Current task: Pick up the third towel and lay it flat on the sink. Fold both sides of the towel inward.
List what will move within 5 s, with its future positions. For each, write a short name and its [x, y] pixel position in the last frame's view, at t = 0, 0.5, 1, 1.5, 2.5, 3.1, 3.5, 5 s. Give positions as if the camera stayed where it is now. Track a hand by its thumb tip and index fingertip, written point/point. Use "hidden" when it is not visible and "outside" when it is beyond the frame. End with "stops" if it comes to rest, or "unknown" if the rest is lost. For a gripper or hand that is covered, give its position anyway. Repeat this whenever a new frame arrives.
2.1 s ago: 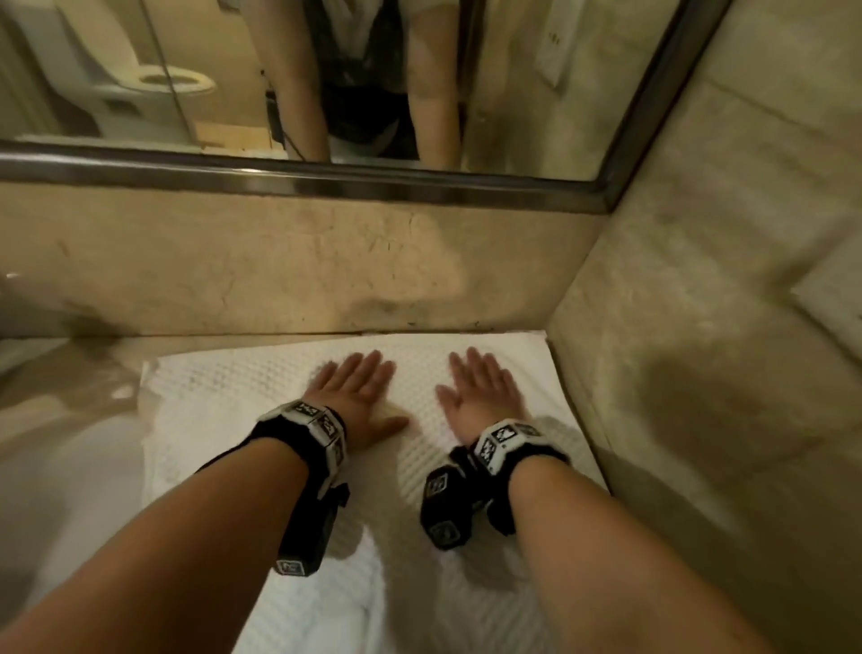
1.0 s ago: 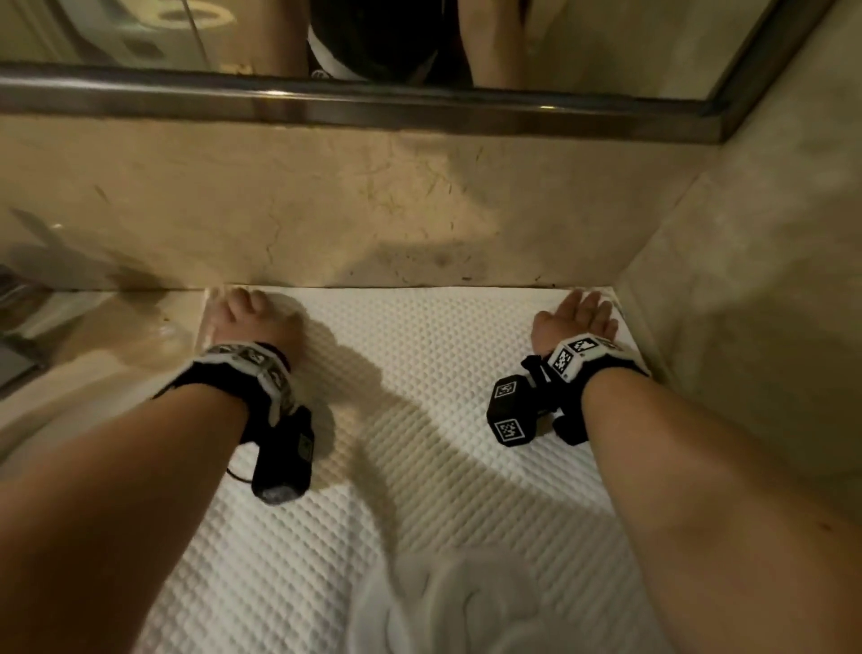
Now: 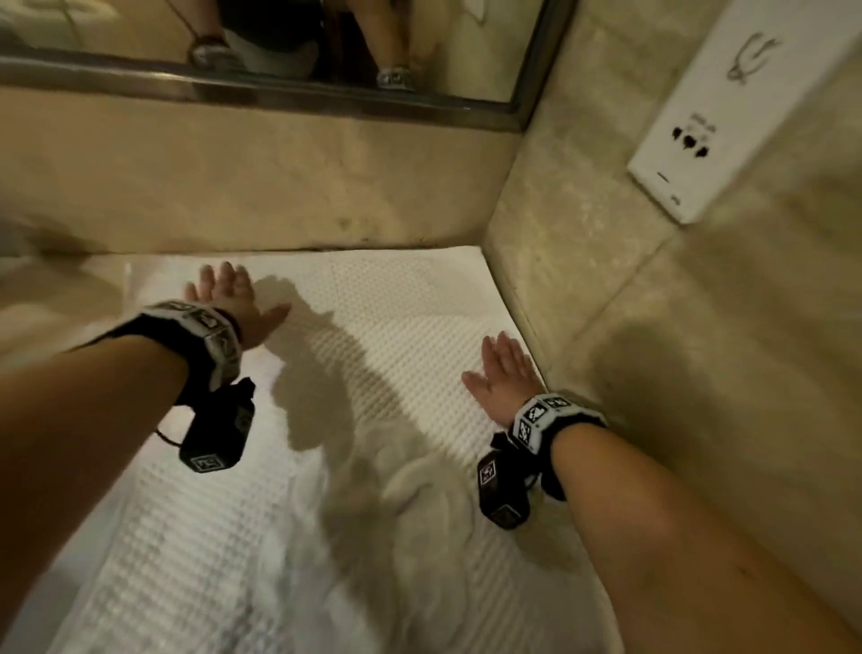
white textured towel: [364, 472] [364, 472] [364, 472] [405, 457] [387, 441] [447, 469] [413, 434] [407, 449]
left hand: [288, 306]/[236, 268] outside/[222, 576] outside outside outside [441, 558]/[471, 528] [260, 388]/[293, 365] [369, 285]/[358, 266]
right hand: [462, 376]/[485, 339] [542, 587]/[570, 527] outside outside outside outside [424, 475]/[426, 473] [489, 326]/[508, 321]

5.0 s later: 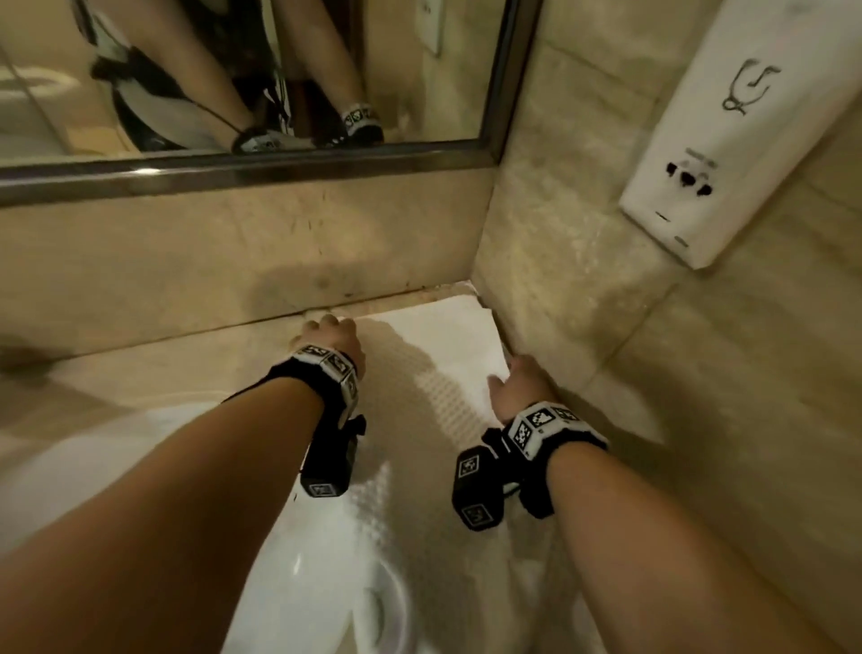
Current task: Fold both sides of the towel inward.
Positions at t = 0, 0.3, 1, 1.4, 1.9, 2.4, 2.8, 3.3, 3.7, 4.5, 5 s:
white textured towel: [424, 499] [426, 473] [426, 448] [426, 446] [424, 454] [450, 487] [464, 503] [462, 483] [453, 463] [464, 525] [478, 557]
left hand: [358, 346]/[345, 325] [338, 331]/[327, 312] [335, 321]/[329, 293] [399, 384]/[382, 320] [402, 387]/[389, 323] [442, 395]/[437, 341] [462, 421]/[446, 360] [480, 415]/[463, 354] [482, 403]/[473, 350] [355, 407]/[354, 378] [364, 417]/[356, 377]
right hand: [492, 372]/[512, 361] [483, 319]/[492, 320] [482, 307]/[484, 296] [432, 338]/[442, 310] [433, 352]/[443, 321] [489, 433]/[524, 413] [509, 430]/[513, 436] [539, 433]/[522, 405] [528, 368]/[528, 360] [546, 444]/[524, 425] [539, 474]/[550, 483]

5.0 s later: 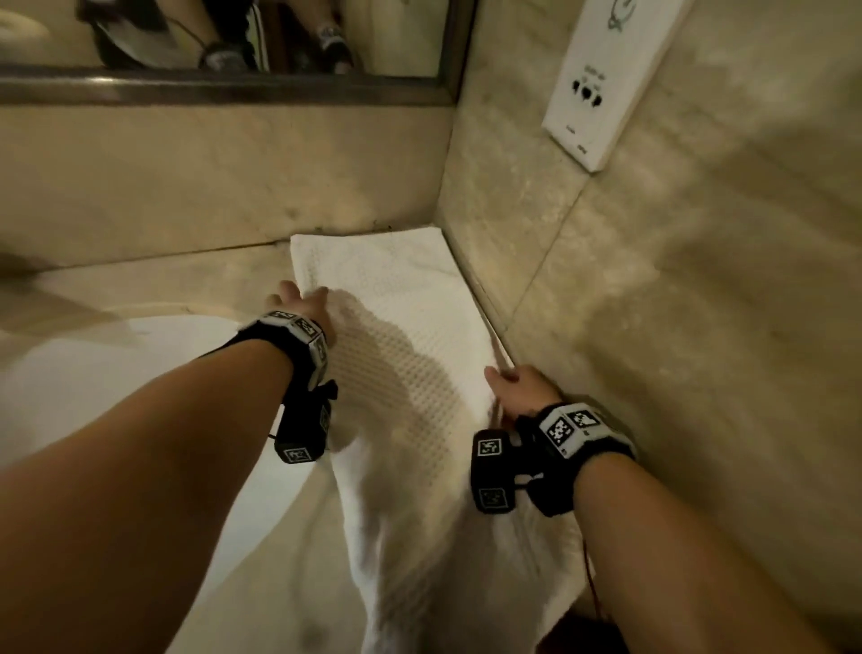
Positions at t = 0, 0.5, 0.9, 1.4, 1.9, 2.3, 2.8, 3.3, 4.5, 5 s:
white textured towel: [424, 445] [445, 472] [448, 468] [447, 454] [423, 437] [435, 441] [457, 514] [458, 510] [460, 504] [449, 501]
left hand: [328, 327]/[323, 296] [430, 464]/[406, 400] [440, 440]/[410, 377] [443, 459]/[413, 376] [402, 438]/[378, 363] [402, 434]/[370, 368] outside/[373, 647] outside outside outside
right hand: [479, 376]/[491, 388] [539, 460]/[526, 414] [524, 435]/[497, 402] [506, 416]/[500, 390] [426, 375]/[435, 338] [447, 444]/[444, 394] [402, 598]/[376, 590] [389, 591]/[375, 577] [554, 501]/[557, 445] [531, 491]/[517, 439]

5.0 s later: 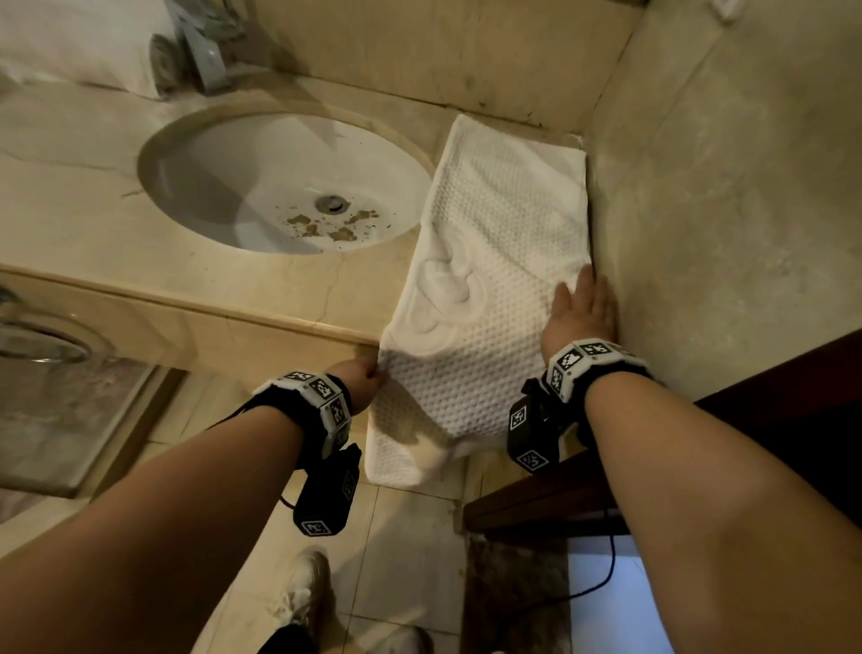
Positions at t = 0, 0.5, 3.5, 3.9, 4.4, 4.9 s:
white textured towel: [488, 290] [495, 298] [503, 221] [499, 239] [489, 230] [478, 221]
left hand: [384, 374]/[378, 369] [399, 289]/[386, 312] [454, 74]/[454, 67] [444, 149]/[430, 150] unknown
right hand: [556, 318]/[565, 283] [509, 340]/[542, 312] [565, 108]/[590, 109] [569, 179]/[555, 193] unknown

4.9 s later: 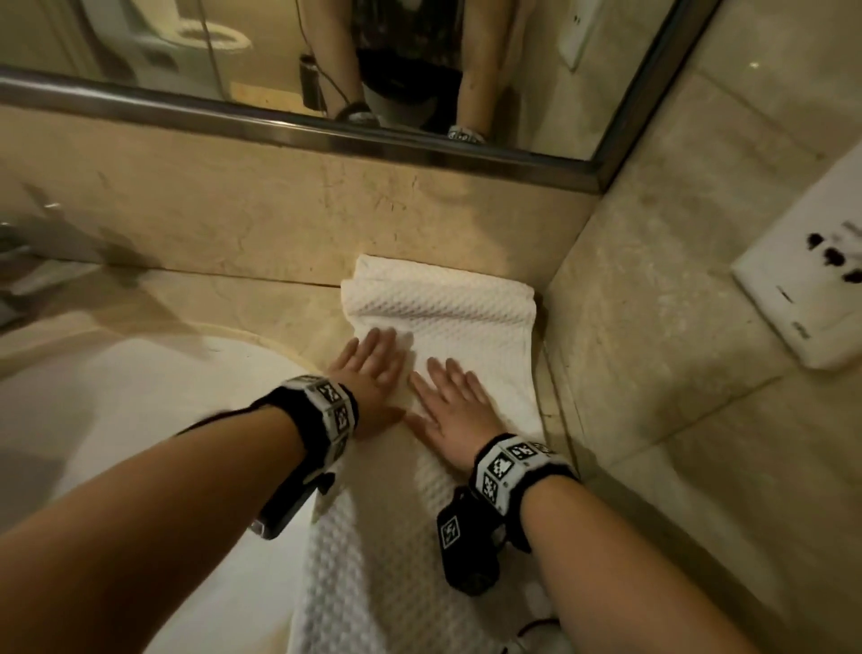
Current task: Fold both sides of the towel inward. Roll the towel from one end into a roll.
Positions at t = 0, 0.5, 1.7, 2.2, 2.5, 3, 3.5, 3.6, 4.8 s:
white textured towel: [424, 452] [432, 452] [433, 437] [434, 465] stops
left hand: [410, 402]/[402, 339] [385, 365]/[375, 324] [357, 337]/[341, 322] [402, 397]/[386, 332] [417, 441]/[399, 370] [389, 491]/[378, 415] outside/[406, 635] outside outside
right hand: [406, 407]/[416, 366] [479, 385]/[504, 354] [352, 407]/[359, 349] [434, 387]/[464, 350] [496, 435]/[525, 399] [498, 483]/[520, 439] outside/[489, 624] outside outside

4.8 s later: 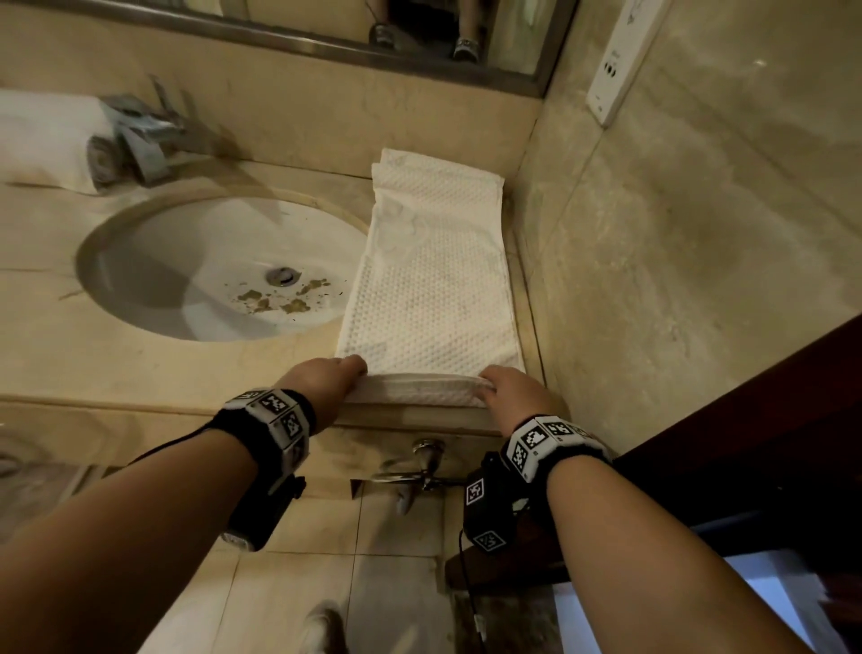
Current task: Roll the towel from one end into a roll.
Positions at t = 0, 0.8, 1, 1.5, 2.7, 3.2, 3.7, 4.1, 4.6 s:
left hand: [347, 382]/[364, 365] [361, 384]/[371, 370] [361, 377]/[364, 363] [372, 363]/[371, 352] [376, 346]/[385, 338] [402, 365]/[391, 334] [396, 355]/[393, 341] [391, 378]/[401, 333] [392, 374]/[388, 347]
right hand: [474, 379]/[479, 379] [468, 383]/[455, 369] [463, 385]/[464, 381] [467, 361]/[454, 349] [443, 372]/[438, 346] [434, 372]/[440, 351] [440, 387]/[434, 354] [430, 369]/[436, 355] [440, 393]/[438, 356]

